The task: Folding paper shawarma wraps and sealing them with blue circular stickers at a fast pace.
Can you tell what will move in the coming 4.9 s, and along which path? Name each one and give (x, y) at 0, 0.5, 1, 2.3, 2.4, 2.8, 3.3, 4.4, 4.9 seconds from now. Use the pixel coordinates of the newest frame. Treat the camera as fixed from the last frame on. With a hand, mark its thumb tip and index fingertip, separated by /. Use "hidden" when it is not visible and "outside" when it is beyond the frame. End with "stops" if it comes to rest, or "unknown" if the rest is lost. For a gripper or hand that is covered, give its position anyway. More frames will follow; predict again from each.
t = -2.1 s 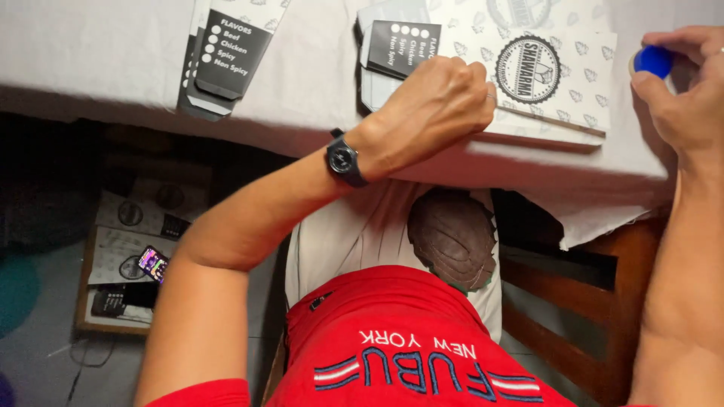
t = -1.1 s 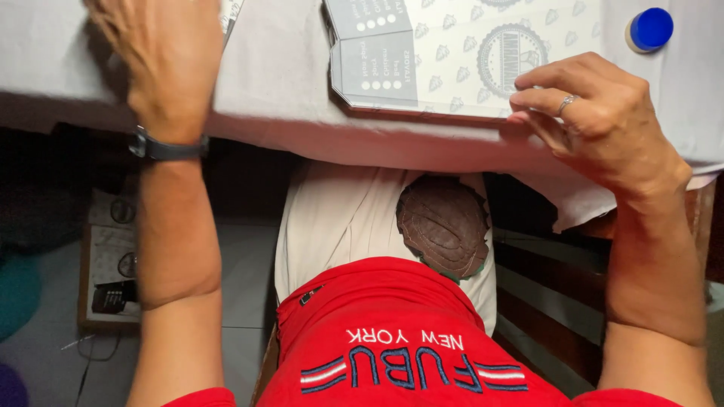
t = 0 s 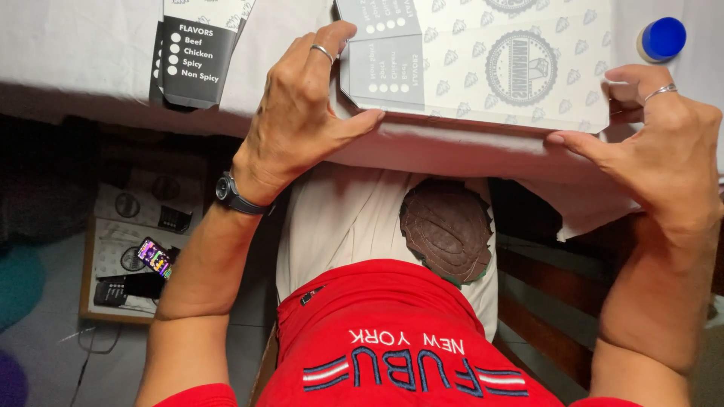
printed paper shawarma wrapper: (477, 43) (492, 41) (492, 43) (479, 44) (480, 44) (476, 45) (477, 49) (470, 43) (461, 41)
left hand: (380, 108)/(349, 28) (381, 109)/(356, 68) (387, 111)/(357, 66) (401, 104)/(386, 92) (400, 103)/(390, 91) (397, 101)/(389, 93) (396, 83)/(372, 85) (387, 85)/(369, 96) (371, 93)/(360, 96)
right hand: (553, 141)/(611, 81) (529, 126)/(557, 90) (505, 112)/(518, 107) (518, 95)/(530, 99) (518, 94)/(530, 100) (519, 91)/(530, 100) (523, 88)/(532, 102) (451, 96)/(458, 100) (451, 97)/(461, 105)

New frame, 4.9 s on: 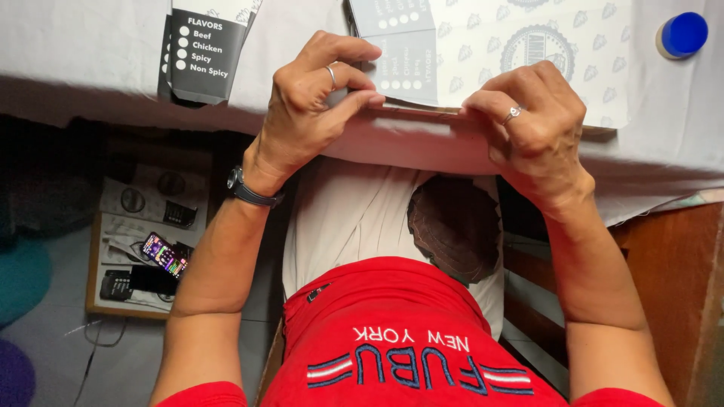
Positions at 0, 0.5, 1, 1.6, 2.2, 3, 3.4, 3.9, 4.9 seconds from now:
small jar with blue lid: (682, 36) (682, 36) (682, 36) (682, 36) (682, 36) (682, 36) (692, 34) (627, 109) (602, 111)
left hand: (382, 90)/(372, 93) (381, 77)/(363, 88) (369, 80)/(371, 72) (435, 138)/(455, 98) (429, 169)/(496, 90) (424, 171)/(492, 89) (413, 132)/(494, 89) (418, 133)/(490, 86) (414, 120)/(479, 85)
right hand: (464, 94)/(474, 102) (461, 93)/(476, 90) (462, 99)/(474, 93) (519, 101)/(532, 99) (535, 105)/(543, 95) (583, 101)/(612, 92) (669, 42)/(695, 32) (587, 114)/(604, 100) (580, 124)/(593, 107)

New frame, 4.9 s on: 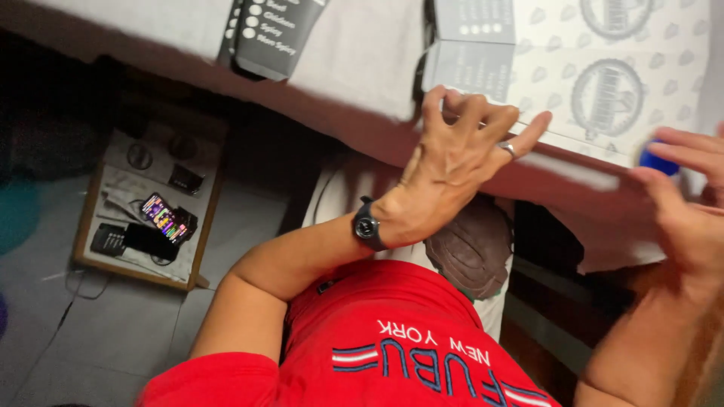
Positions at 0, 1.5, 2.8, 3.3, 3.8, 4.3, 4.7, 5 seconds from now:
small jar with blue lid: (659, 158) (387, 65) (374, 44) stops
printed paper shawarma wrapper: (566, 59) (567, 69) (620, 51) (561, 30) (557, 40) (577, 65) (579, 68) (584, 72)
left hand: (471, 134)/(549, 112) (394, 67)/(397, 47) (504, 142)/(491, 115) (526, 144)/(505, 77) (514, 150)/(503, 75) (478, 72)/(482, 81) (448, 55)/(452, 98) (481, 51)/(452, 86)
right hand: (630, 166)/(649, 153) (535, 133)/(544, 122) (629, 85)/(629, 78) unknown

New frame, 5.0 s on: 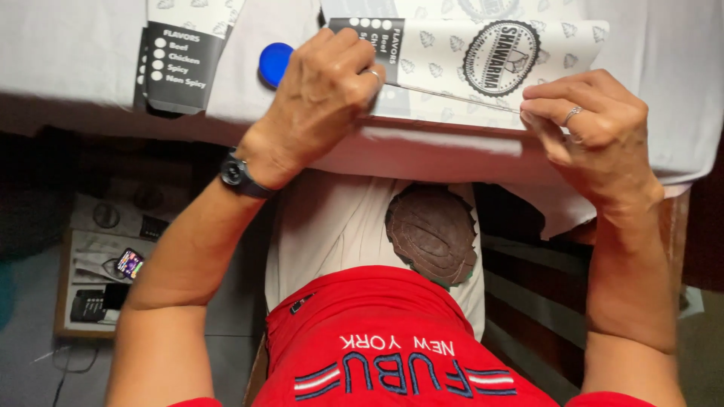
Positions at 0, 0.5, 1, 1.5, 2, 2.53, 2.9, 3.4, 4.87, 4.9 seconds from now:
small jar with blue lid: (276, 64) (276, 64) (276, 64) (276, 64) (369, 23) (339, 30) (589, 35) (379, 40) (569, 26) (598, 30)
printed paper shawarma wrapper: (464, 57) (468, 57) (466, 59) (451, 59) (455, 58) (457, 63) (449, 59) (455, 77) (453, 68) (454, 67)
left hand: (369, 55)/(352, 90) (372, 53)/(360, 84) (383, 73)/(406, 85) (417, 132)/(448, 85) (418, 144)/(446, 99) (406, 127)/(442, 97) (391, 118)/(446, 89) (414, 124)/(447, 95) (395, 95)/(441, 84) (397, 88)/(439, 80)
right hand: (524, 100)/(526, 108) (545, 98)/(542, 111) (541, 100)/(530, 103) (498, 68)/(474, 65) (372, 46)/(347, 22) (367, 29)/(321, 28) (570, 42)/(573, 23) (396, 49)/(371, 34) (550, 38)/(559, 13) (577, 42)/(585, 18)

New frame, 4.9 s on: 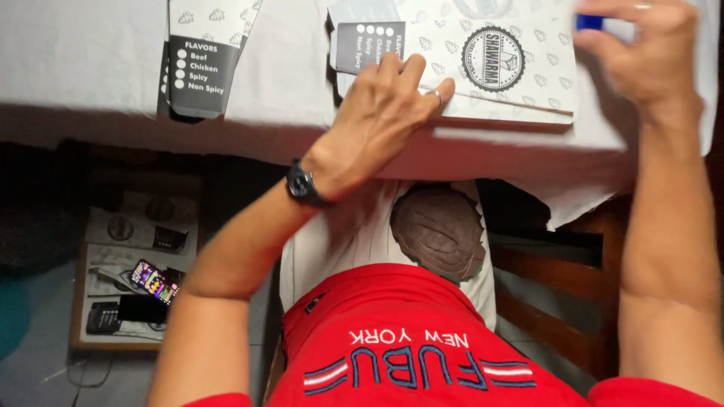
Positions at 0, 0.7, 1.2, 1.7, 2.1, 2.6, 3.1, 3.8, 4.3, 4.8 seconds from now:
small jar with blue lid: (588, 23) (616, 44) (611, 47) stops
printed paper shawarma wrapper: (455, 59) (231, 41) (224, 79) (193, 45) stops
printed paper shawarma wrapper: (455, 10) (455, 10) (455, 10) (449, 62) (449, 63) (451, 66) (445, 61) (438, 43) (449, 50) (467, 46)
left hand: (401, 84)/(440, 75) (176, 34)/(181, 33) (223, 43)/(188, 48) (375, 97)/(358, 58) (404, 101)/(384, 96) (401, 84)/(379, 97) (369, 94)/(358, 97) (369, 87)/(356, 92) (392, 100)/(391, 97) (420, 149)/(430, 102)
right hand: (569, 35)/(576, 11) (602, 57)/(621, 24) (490, 114)/(503, 91) (485, 108)/(492, 99) (489, 97)/(496, 96) (420, 98)/(430, 103) (448, 94)/(432, 106) (415, 103)/(428, 96) (420, 100)/(434, 95) (465, 98)/(473, 94)

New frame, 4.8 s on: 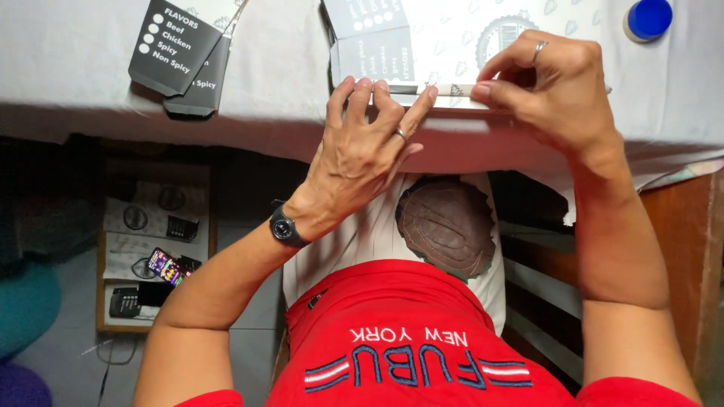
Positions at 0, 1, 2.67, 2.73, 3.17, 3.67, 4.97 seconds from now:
small jar with blue lid: (647, 19) (647, 19) (618, 29) (549, 62) (569, 100) (520, 100) (443, 85)
left hand: (424, 141)/(432, 91) (424, 172)/(472, 85) (421, 166)/(470, 82) (420, 165)/(468, 82) (420, 163)/(468, 82) (420, 158)/(464, 81) (444, 96)/(438, 78)
right hand: (473, 85)/(483, 80) (504, 95)/(516, 85) (566, 54)/(583, 34) (537, 72)/(550, 53) (532, 108)/(551, 91) (501, 104)/(516, 88) (479, 107)/(488, 90)

